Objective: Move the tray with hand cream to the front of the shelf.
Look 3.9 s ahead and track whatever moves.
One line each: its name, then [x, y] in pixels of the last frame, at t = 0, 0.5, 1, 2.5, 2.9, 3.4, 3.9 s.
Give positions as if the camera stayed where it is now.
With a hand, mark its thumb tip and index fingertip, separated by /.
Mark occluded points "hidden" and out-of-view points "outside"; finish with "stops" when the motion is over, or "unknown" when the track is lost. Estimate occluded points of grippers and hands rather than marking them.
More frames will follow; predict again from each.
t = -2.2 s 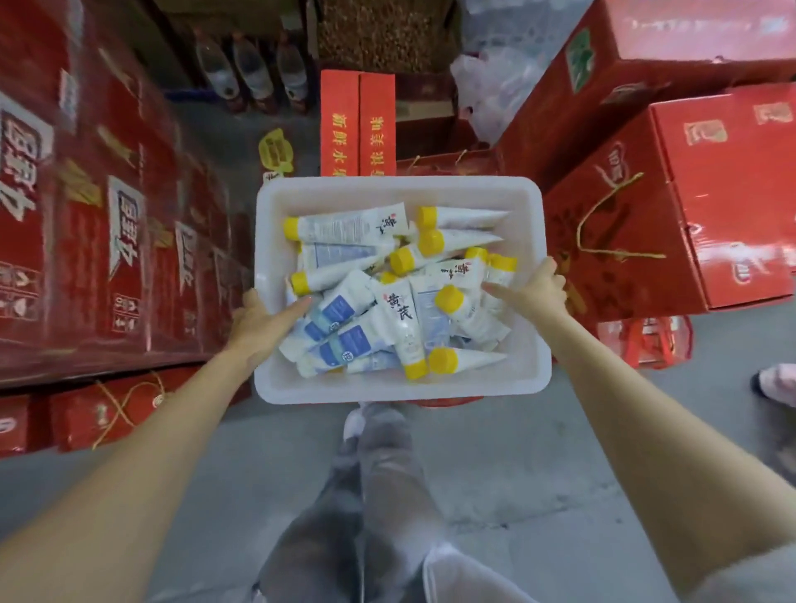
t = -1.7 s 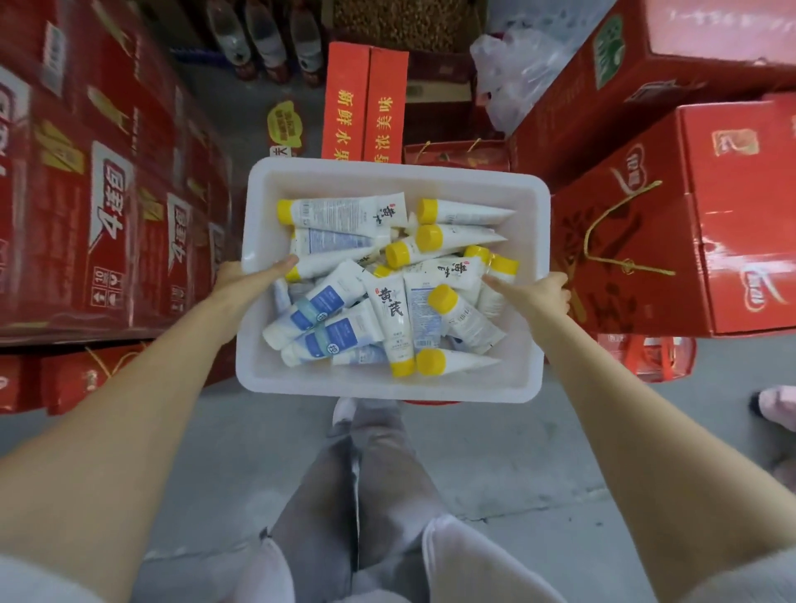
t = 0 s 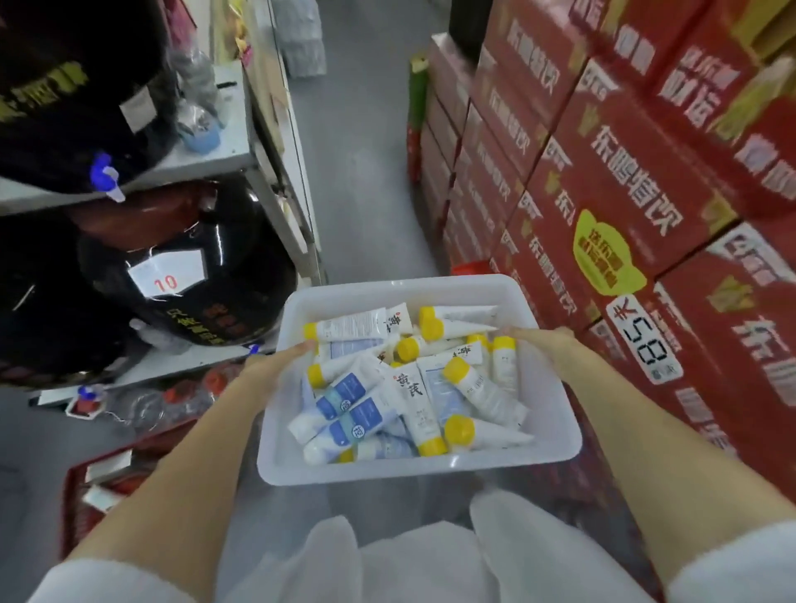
white plastic tray: hidden [410, 197] [371, 84] outside outside outside outside
white tube with yellow cap: hidden [464, 172] [403, 48] outside outside outside outside
blue and white tube: hidden [370, 220] [333, 91] outside outside stops
blue and white tube: hidden [355, 202] [324, 78] outside outside outside outside
white tube with yellow cap and black characters: hidden [415, 224] [372, 106] outside outside outside outside

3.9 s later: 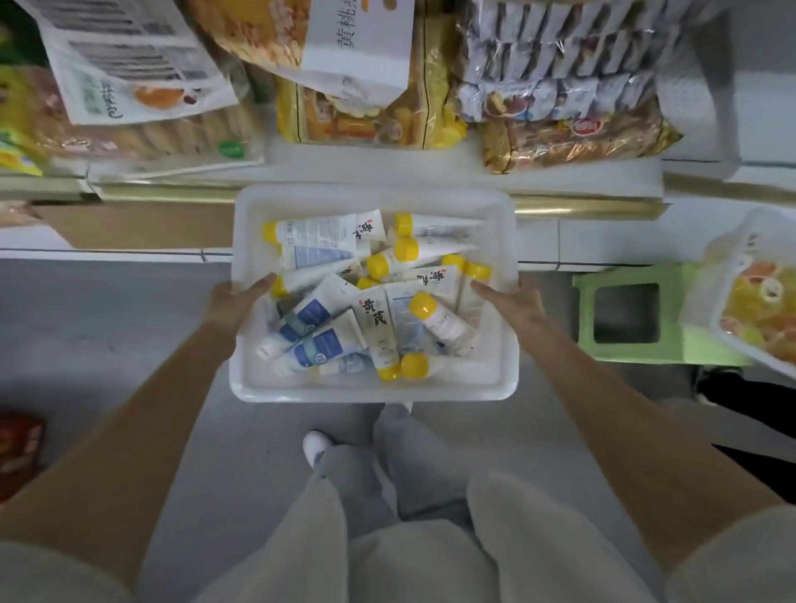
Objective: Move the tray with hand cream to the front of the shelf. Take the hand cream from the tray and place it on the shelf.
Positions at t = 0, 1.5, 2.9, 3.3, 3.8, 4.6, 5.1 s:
white plastic tray: [374, 293] [393, 298] [410, 288] stops
white tube with yellow cap: [443, 322] [420, 309] [230, 314] [208, 321] [219, 266] [149, 252] [38, 210]
blue and white tube: [320, 346] [316, 348] [319, 347] [316, 350] [284, 297] [230, 230] [123, 163]
white tube with yellow cap and black characters: [377, 331] [387, 330] [393, 319] stops
left hand: [271, 276]/[260, 292] [269, 286]/[244, 279] [226, 279]/[242, 286] [221, 311]/[235, 301] [232, 261]/[237, 234] [189, 241]/[196, 207] [78, 183]/[73, 146]
right hand: [469, 280]/[508, 283] [400, 279]/[411, 267] [352, 334]/[371, 331] [334, 333]/[334, 338] [310, 237]/[312, 247] [196, 129]/[205, 155] [153, 231]/[147, 228]

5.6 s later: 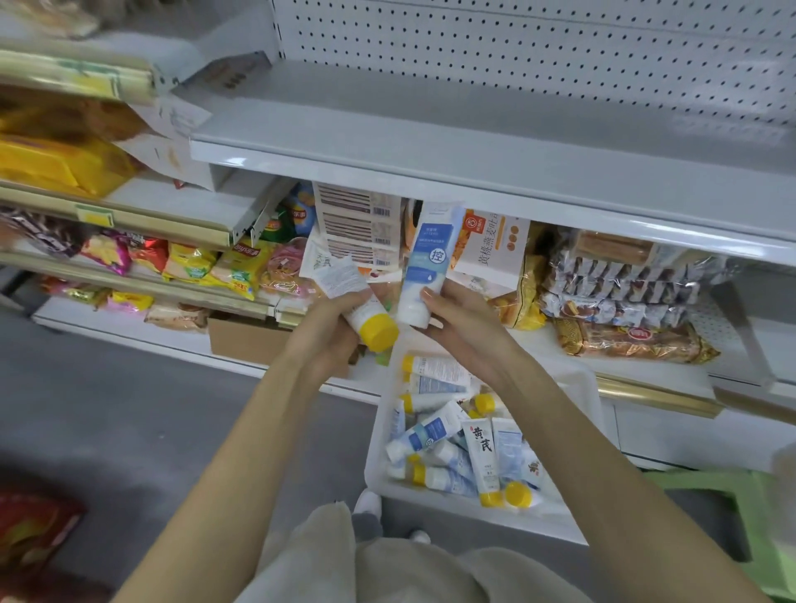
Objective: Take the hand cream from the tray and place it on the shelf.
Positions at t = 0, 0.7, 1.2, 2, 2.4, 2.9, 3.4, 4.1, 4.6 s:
white tube with yellow cap: [356, 301] [322, 237] [297, 97] [322, 45] [332, 34] [334, 36] [333, 31] [327, 32] [327, 32]
blue and white tube: [430, 261] [412, 213] [384, 87] [407, 50] [411, 49] [411, 51] [410, 50] [536, 58] [554, 51]
left hand: [372, 296]/[380, 283] [342, 241]/[335, 211] [313, 119]/[302, 96] [327, 67]/[319, 52] [335, 65]/[329, 49] [337, 64]/[332, 49] [334, 60]/[316, 44] [459, 121]/[449, 104] [470, 123]/[461, 104]
right hand: [420, 292]/[409, 277] [405, 219]/[400, 221] [360, 109]/[381, 102] [385, 78]/[412, 64] [387, 79]/[415, 63] [389, 82]/[413, 66] [387, 78]/[413, 66] [504, 90]/[534, 84] [525, 83]/[553, 75]

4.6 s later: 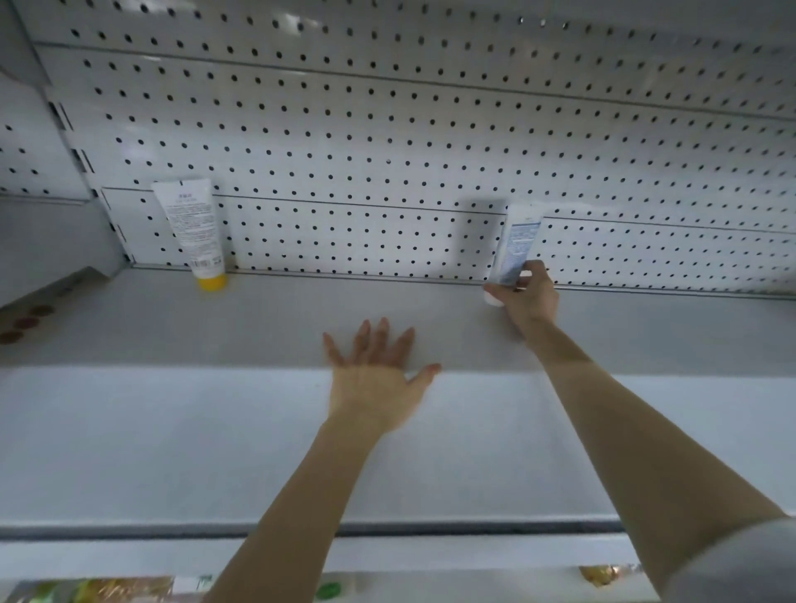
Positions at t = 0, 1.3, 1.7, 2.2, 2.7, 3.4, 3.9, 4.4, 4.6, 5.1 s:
left hand: [435, 363]/[411, 323] [432, 361]/[412, 324] [432, 361]/[412, 325] [437, 399]/[419, 360] outside outside outside outside outside outside
right hand: [485, 285]/[513, 271] [495, 269]/[514, 265] [499, 269]/[531, 260] [524, 415]/[531, 359] outside outside outside outside outside outside

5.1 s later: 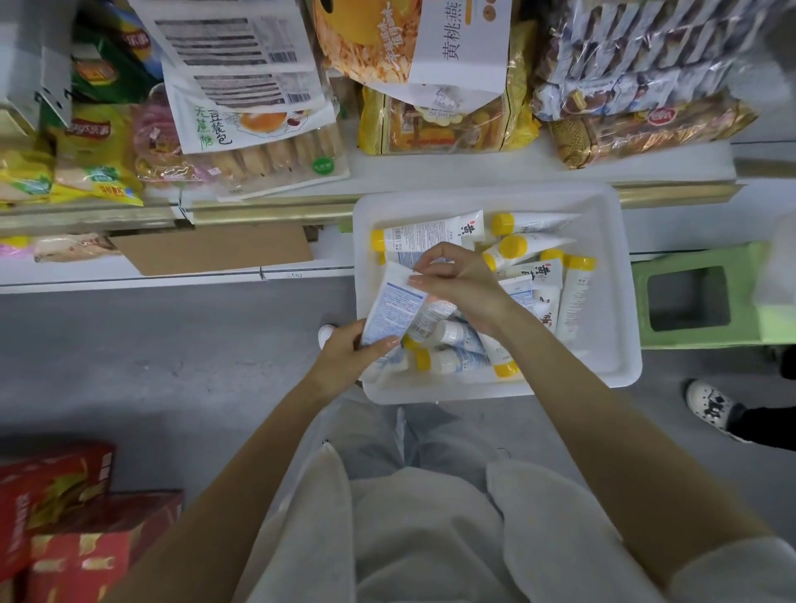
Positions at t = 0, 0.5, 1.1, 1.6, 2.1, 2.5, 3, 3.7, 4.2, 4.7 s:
blue and white tube: [392, 313] [298, 321] [302, 315] [333, 262] [364, 52] hidden hidden outside outside outside
blue and white tube: [387, 327] [387, 331] [390, 325] [395, 261] [467, 93] outside outside outside outside outside
left hand: [391, 337]/[389, 316] [308, 332]/[310, 329] [306, 324]/[311, 322] [367, 278]/[363, 264] [451, 170]/[428, 103] outside outside outside outside outside
right hand: [410, 283]/[419, 271] [385, 313]/[389, 309] [404, 291]/[400, 313] [424, 205]/[398, 228] outside/[467, 39] outside outside outside outside outside

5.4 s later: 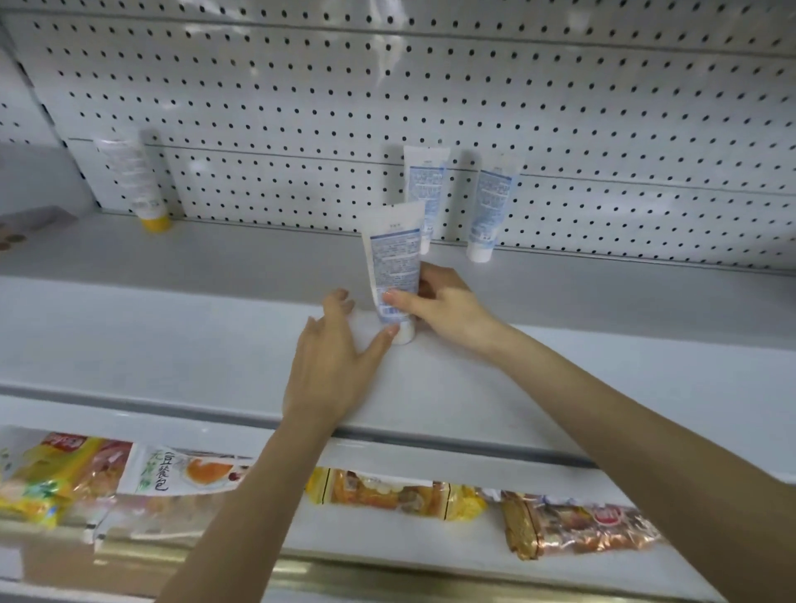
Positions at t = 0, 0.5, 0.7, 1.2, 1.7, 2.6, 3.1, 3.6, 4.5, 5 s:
blue and white tube: [396, 267] [561, 238] [566, 218] [560, 210] [559, 211] [558, 227] hidden hidden hidden hidden
left hand: [392, 324]/[348, 289] [413, 343]/[387, 301] [412, 344]/[386, 302] [414, 343]/[388, 301] [415, 343]/[387, 303] [394, 469]/[387, 401] outside outside outside outside
right hand: [382, 295]/[379, 272] [535, 259]/[544, 241] [538, 241]/[549, 230] [541, 231]/[545, 228] [538, 232]/[542, 230] [443, 457]/[464, 369] outside outside outside outside

